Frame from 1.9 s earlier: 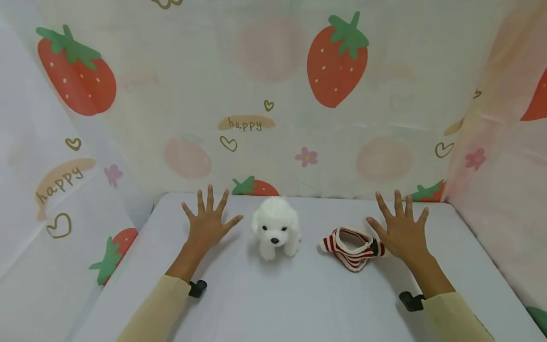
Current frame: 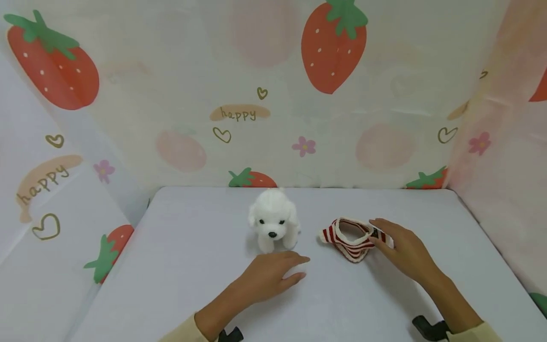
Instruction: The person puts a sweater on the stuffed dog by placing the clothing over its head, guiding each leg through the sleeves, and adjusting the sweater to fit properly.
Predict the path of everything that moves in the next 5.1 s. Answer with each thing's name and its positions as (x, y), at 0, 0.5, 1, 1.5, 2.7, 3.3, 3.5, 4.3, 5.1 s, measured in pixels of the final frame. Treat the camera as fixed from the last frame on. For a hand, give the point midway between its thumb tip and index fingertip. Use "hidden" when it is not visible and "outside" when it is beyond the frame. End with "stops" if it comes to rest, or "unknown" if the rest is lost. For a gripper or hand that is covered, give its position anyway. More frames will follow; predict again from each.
red and white striped sweater: (353, 239) (352, 239) (353, 239) (353, 240) (332, 220) (291, 206) (282, 204) (273, 200) (274, 203)
left hand: (302, 261) (318, 240) (327, 233) (330, 227) (305, 211) (266, 201) (256, 198) (249, 191) (233, 182)
right hand: (361, 227) (360, 228) (359, 231) (359, 229) (345, 207) (305, 193) (295, 188) (286, 196) (275, 225)

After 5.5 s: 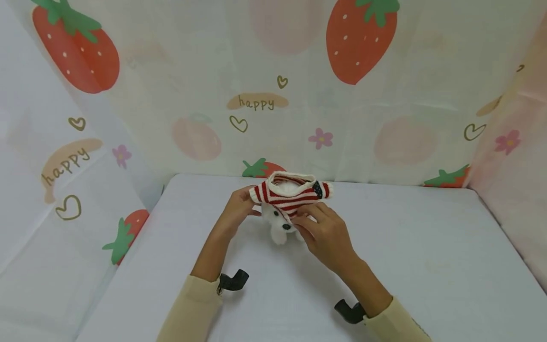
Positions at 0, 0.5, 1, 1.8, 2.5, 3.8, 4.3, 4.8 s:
red and white striped sweater: (290, 195) (294, 195) (295, 197) (294, 199) (292, 205) (296, 211) stops
left hand: (262, 190) (267, 192) (265, 193) (267, 196) (265, 214) (275, 210) (273, 213) (277, 209)
right hand: (289, 219) (289, 219) (325, 203) (311, 206) (308, 221) (297, 234) (298, 230) (302, 217)

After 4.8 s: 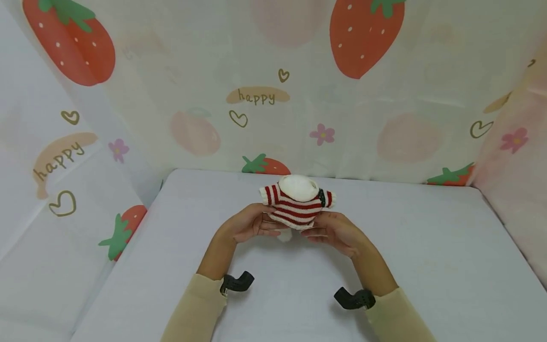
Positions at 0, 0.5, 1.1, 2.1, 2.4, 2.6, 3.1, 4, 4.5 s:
red and white striped sweater: (297, 209) (295, 213) (297, 216) (293, 213) (292, 214) (293, 215) (295, 219) stops
left hand: (277, 207) (277, 211) (277, 210) (263, 180) (276, 183) (281, 187) (284, 191) (285, 196) (278, 191)
right hand: (303, 216) (303, 222) (305, 222) (317, 185) (301, 185) (297, 189) (298, 193) (295, 198) (303, 193)

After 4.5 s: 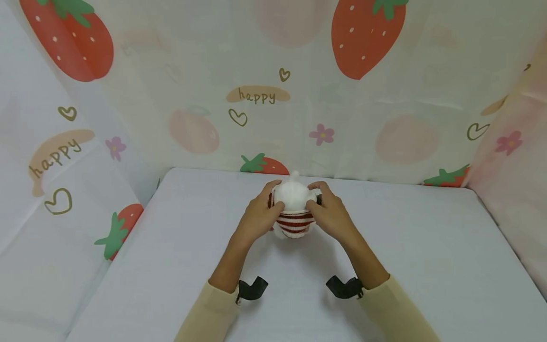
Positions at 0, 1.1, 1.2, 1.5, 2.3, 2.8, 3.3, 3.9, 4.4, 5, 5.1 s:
left hand: (278, 191) (275, 198) (275, 199) (275, 200) (276, 200) (277, 199) (277, 192) (282, 195) (284, 201) (280, 195) (275, 193)
right hand: (302, 193) (308, 201) (308, 201) (308, 202) (311, 200) (309, 203) (310, 197) (305, 206) (306, 210) (313, 201) (318, 193)

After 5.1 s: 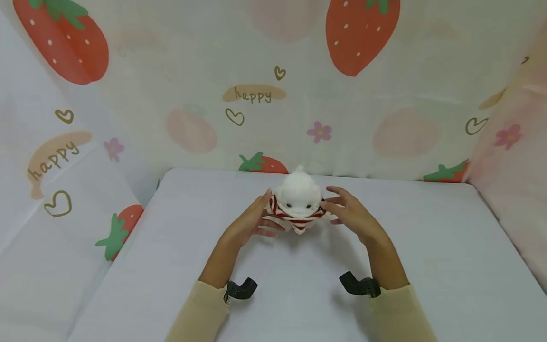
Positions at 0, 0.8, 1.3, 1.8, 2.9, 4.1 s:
left hand: (273, 191) (297, 224) (297, 236) (298, 245) (266, 202) (269, 195)
right hand: (316, 192) (289, 186) (290, 187) (290, 187) (316, 189) (319, 194)

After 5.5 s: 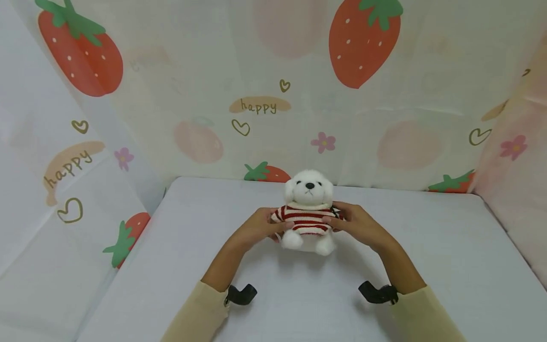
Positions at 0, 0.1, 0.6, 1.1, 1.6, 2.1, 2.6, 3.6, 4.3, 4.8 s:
white stuffed dog: (309, 213) (310, 217) (321, 240) (321, 242) (319, 243) (315, 244) (315, 244) (311, 245) (314, 248) (313, 250)
red and white striped sweater: (306, 219) (307, 220) (319, 224) (318, 222) (317, 220) (315, 221) (314, 220) (310, 220) (316, 225) (316, 227)
left hand: (289, 219) (288, 222) (292, 233) (294, 235) (295, 223) (298, 220) (296, 216) (294, 219) (306, 233) (309, 235)
right hand: (314, 210) (317, 211) (329, 226) (330, 227) (321, 215) (307, 224) (305, 225) (302, 225) (314, 225) (312, 227)

